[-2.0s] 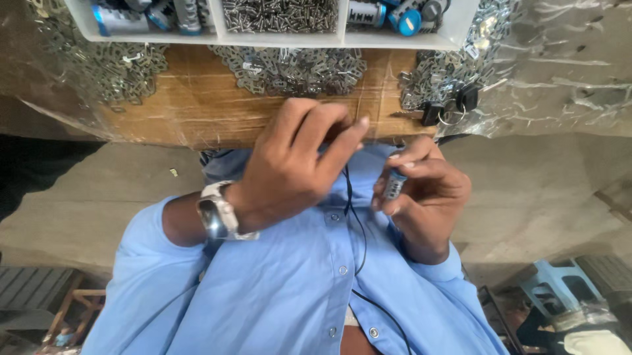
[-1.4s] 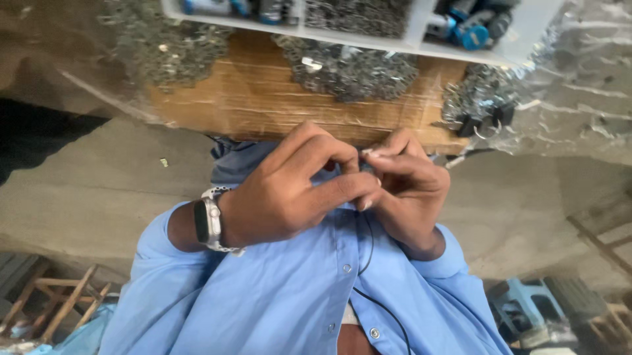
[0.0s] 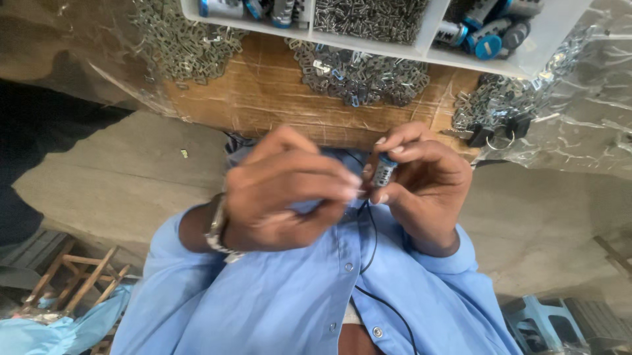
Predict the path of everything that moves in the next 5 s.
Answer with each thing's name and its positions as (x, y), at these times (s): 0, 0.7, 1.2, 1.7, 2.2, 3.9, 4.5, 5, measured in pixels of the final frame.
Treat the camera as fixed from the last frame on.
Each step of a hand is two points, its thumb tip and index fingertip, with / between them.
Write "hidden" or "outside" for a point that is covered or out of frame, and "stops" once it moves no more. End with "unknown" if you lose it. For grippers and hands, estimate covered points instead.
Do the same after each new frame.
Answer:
grey lock cylinder with blue cap: (383, 171) (393, 175) (386, 172) (379, 169) (438, 201) hidden hidden hidden
left hand: (344, 192)/(342, 187) (348, 160)/(348, 138) (339, 143)/(348, 121) (352, 189)/(356, 183) (418, 210)/(441, 174) unknown
right hand: (375, 194)/(396, 157) (387, 200)/(399, 163) (376, 194)/(395, 161) (370, 195)/(387, 160) (449, 224)/(461, 189) (461, 52)/(488, 0) (518, 38)/outside (538, 46)/(500, 10)

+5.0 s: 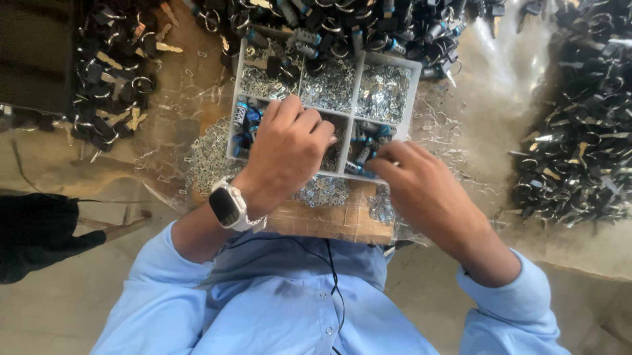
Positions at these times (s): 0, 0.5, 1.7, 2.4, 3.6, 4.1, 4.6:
grey lock cylinder with blue cap: hidden (413, 121) (357, 139) (351, 148) (344, 146) stops
left hand: (334, 141)/(324, 133) (336, 147)/(331, 137) (322, 145)/(332, 127) (338, 141)/(332, 133) (334, 141)/(328, 133) (333, 145)/(316, 144) (340, 144)/(323, 131)
right hand: (395, 181)/(373, 167) (425, 141)/(428, 125) (345, 154)/(357, 127) (344, 159)/(359, 138) (339, 156)/(350, 136) (339, 159)/(346, 138) (337, 163)/(343, 139)

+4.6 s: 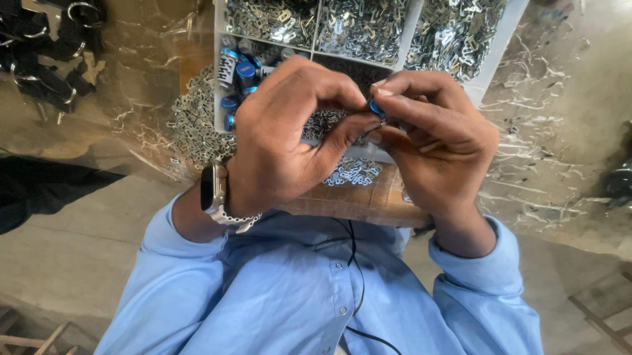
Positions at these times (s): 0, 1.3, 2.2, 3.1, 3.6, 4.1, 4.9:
grey lock cylinder with blue cap: (377, 110) (404, 89) (396, 91) (393, 92) (418, 79) (404, 91) (390, 109)
left hand: (378, 112)/(354, 94) (410, 277)/(442, 273) (421, 323)/(430, 331) outside (351, 108)/(345, 96) (345, 99)/(361, 82) (380, 113)/(366, 104)
right hand: (370, 129)/(383, 98) (388, 109)/(416, 67) (381, 113)/(405, 78) (380, 114)/(402, 79) (402, 100)/(435, 56) (387, 111)/(419, 73) (384, 118)/(411, 97)

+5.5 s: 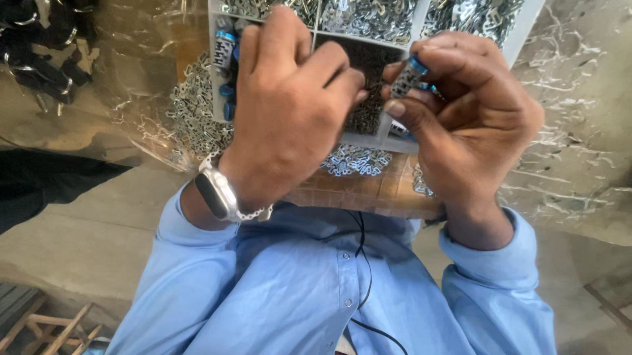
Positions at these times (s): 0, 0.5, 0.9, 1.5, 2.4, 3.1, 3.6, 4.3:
grey lock cylinder with blue cap: (407, 78) (402, 87) (412, 77) (414, 79) (394, 102) (413, 79) (409, 93) (394, 100)
left hand: (364, 93)/(358, 71) (366, 93)/(371, 80) (362, 95)/(367, 80) (362, 87)/(360, 78) (375, 103)/(364, 87) (355, 89)/(357, 77) (376, 109)/(373, 97) (370, 107)/(362, 99)
right hand: (391, 98)/(425, 59) (390, 105)/(425, 64) (391, 101)/(431, 56) (392, 103)/(436, 62) (381, 113)/(406, 92) (396, 101)/(438, 55) (393, 109)/(432, 88) (380, 104)/(414, 99)

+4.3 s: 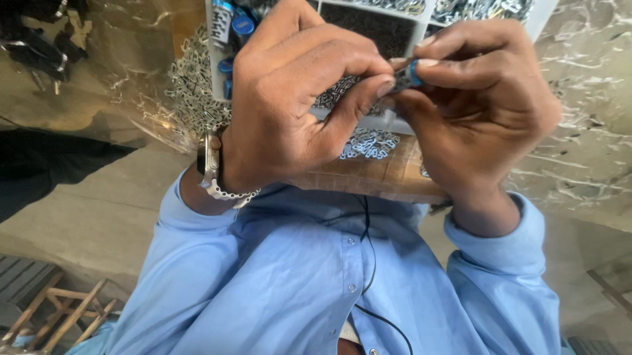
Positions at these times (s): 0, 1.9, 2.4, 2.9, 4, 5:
grey lock cylinder with blue cap: (406, 76) (445, 230) (403, 219) (445, 215) (521, 197) (357, 221)
right hand: (392, 80)/(428, 74) (433, 241)/(462, 226) (392, 231)/(415, 211) (434, 229)/(460, 210) (495, 210)/(549, 183) (347, 236)/(362, 211)

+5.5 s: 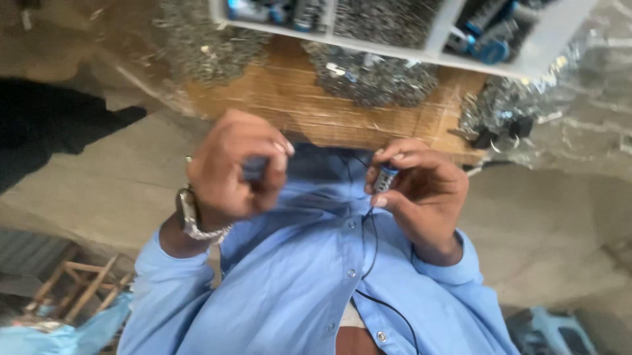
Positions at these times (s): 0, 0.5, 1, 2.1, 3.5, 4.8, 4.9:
grey lock cylinder with blue cap: (384, 179) (404, 189) (405, 204) (451, 200) (366, 181) (353, 189) (330, 208)
left hand: (290, 144)/(281, 143) (393, 188)/(417, 184) (390, 207)/(407, 197) (429, 154)/(444, 112) (289, 130)/(270, 98) (330, 204)/(335, 190) (339, 220)/(326, 193)
right hand: (374, 199)/(396, 163) (393, 201)/(414, 175) (396, 220)/(412, 194) (443, 220)/(459, 190) (360, 199)/(370, 166) (352, 200)/(354, 173) (340, 224)/(339, 202)

